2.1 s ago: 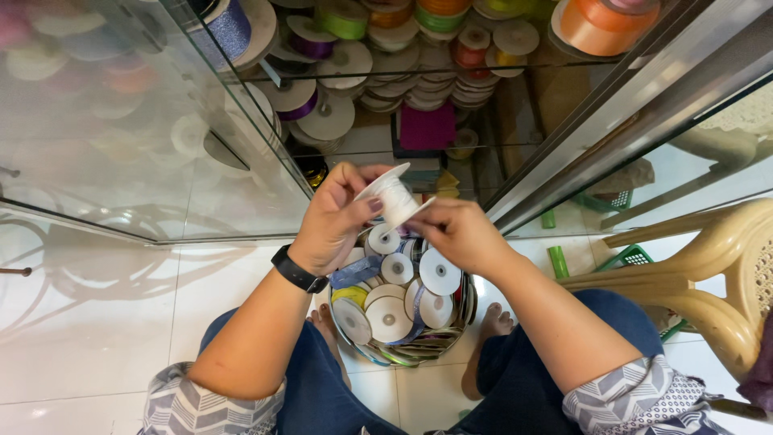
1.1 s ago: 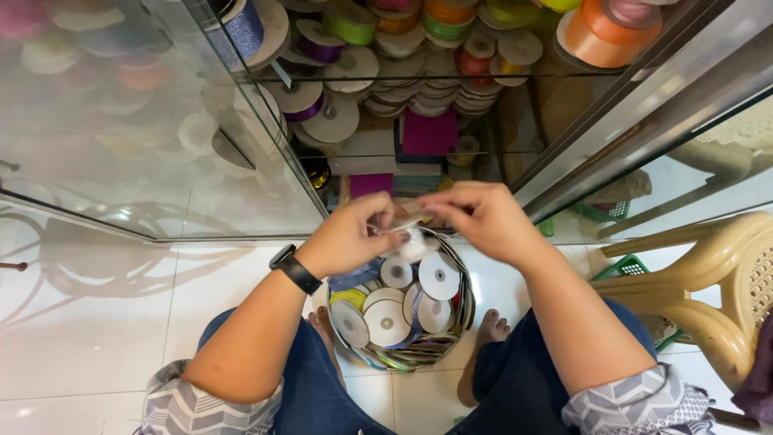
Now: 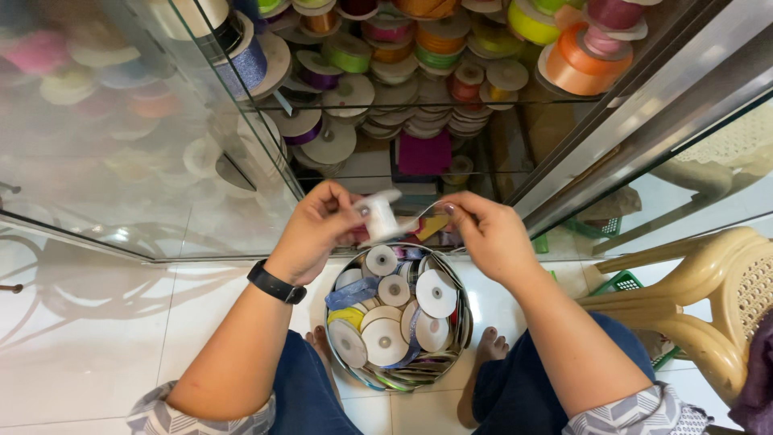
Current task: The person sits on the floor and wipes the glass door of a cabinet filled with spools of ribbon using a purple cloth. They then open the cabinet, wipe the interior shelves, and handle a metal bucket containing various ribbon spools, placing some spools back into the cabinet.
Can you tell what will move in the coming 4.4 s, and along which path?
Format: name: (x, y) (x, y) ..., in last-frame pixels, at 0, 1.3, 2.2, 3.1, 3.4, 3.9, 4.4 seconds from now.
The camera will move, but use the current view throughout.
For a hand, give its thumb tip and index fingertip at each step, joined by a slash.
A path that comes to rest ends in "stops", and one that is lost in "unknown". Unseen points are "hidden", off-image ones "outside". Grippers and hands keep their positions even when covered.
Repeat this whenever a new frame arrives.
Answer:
white cord spool: (380, 217) (430, 241) (387, 196) (403, 258) (409, 225) (424, 274) (396, 208)
left hand: (369, 216)/(350, 212) (418, 252)/(400, 253) (405, 237)/(371, 192) (416, 305)/(411, 230) (414, 281)/(387, 189) (423, 329)/(428, 243) (419, 258)/(390, 197)
right hand: (447, 218)/(434, 216) (441, 224)/(435, 238) (424, 246)/(438, 205) (440, 262)/(427, 267) (433, 246)/(428, 245) (445, 247)/(436, 261) (418, 246)/(418, 249)

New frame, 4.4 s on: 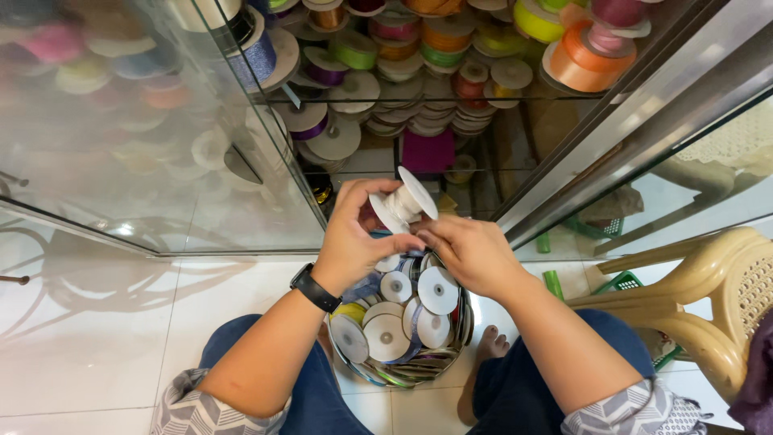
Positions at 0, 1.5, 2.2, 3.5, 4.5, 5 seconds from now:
white cord spool: (402, 202) (432, 258) (507, 132) (515, 110) stops
flat purple ribbon spool: (438, 290) (438, 290) (438, 290) (405, 267) (342, 164) (323, 159)
left hand: (424, 252)/(396, 192) (437, 293)/(437, 231) (520, 148)/(509, 115) (379, 271)/(387, 233) (353, 182)/(342, 187) (343, 174)/(360, 181)
right hand: (424, 241)/(423, 244) (429, 250)/(429, 248) (512, 194)/(490, 189) (414, 279)/(412, 271) (415, 214)/(412, 197) (369, 164)/(377, 132)

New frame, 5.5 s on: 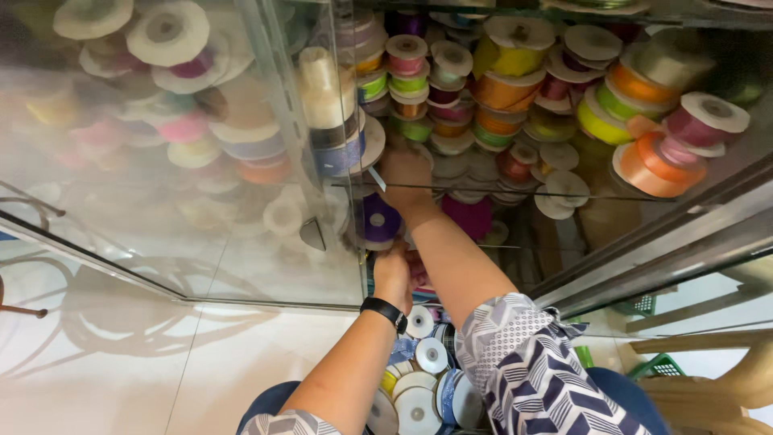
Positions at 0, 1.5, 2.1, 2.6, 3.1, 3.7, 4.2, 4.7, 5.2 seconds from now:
flat purple ribbon spool: (378, 220) (372, 218) (373, 218) (376, 216) (381, 219) (394, 178) (405, 139) stops
light green ribbon spool: hidden (398, 134) (394, 132) (401, 152) (403, 159) stops
left hand: (406, 240)/(412, 246) (402, 240)/(410, 247) (402, 245)/(411, 249) (406, 238)/(417, 247) (413, 242)/(421, 246) (441, 148)/(445, 156) (435, 301)/(432, 296) (477, 346)/(478, 351) (462, 332)/(468, 325)
right hand: (375, 174)/(379, 160) (387, 147)/(401, 130) (379, 150)/(398, 123) (394, 182)/(403, 144) (425, 216)/(442, 170) (502, 301)/(504, 264) (510, 303)/(509, 275) (499, 306)/(493, 291) (507, 338)/(491, 296)

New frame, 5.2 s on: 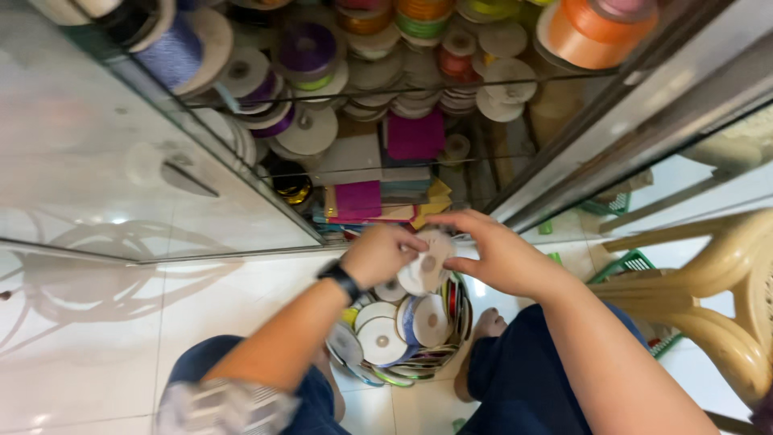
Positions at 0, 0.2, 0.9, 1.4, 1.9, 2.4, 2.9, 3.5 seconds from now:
flat white spool printed JAPAN: (425, 262) (383, 217) (410, 216) (410, 197) (432, 210) (432, 209) (413, 205) (390, 184)
left hand: (417, 264)/(424, 256) (363, 228)/(363, 209) (394, 234)/(389, 205) (383, 222)/(388, 202) (421, 261)/(413, 229) (407, 246)/(413, 233) (379, 231)/(400, 231) (370, 204)/(369, 194)
right hand: (448, 269)/(431, 225) (431, 265)/(429, 194) (435, 228)/(441, 222) (441, 220)/(455, 177) (469, 224)/(459, 165) (464, 229)/(455, 165) (439, 220)/(436, 170) (420, 227)/(439, 176)

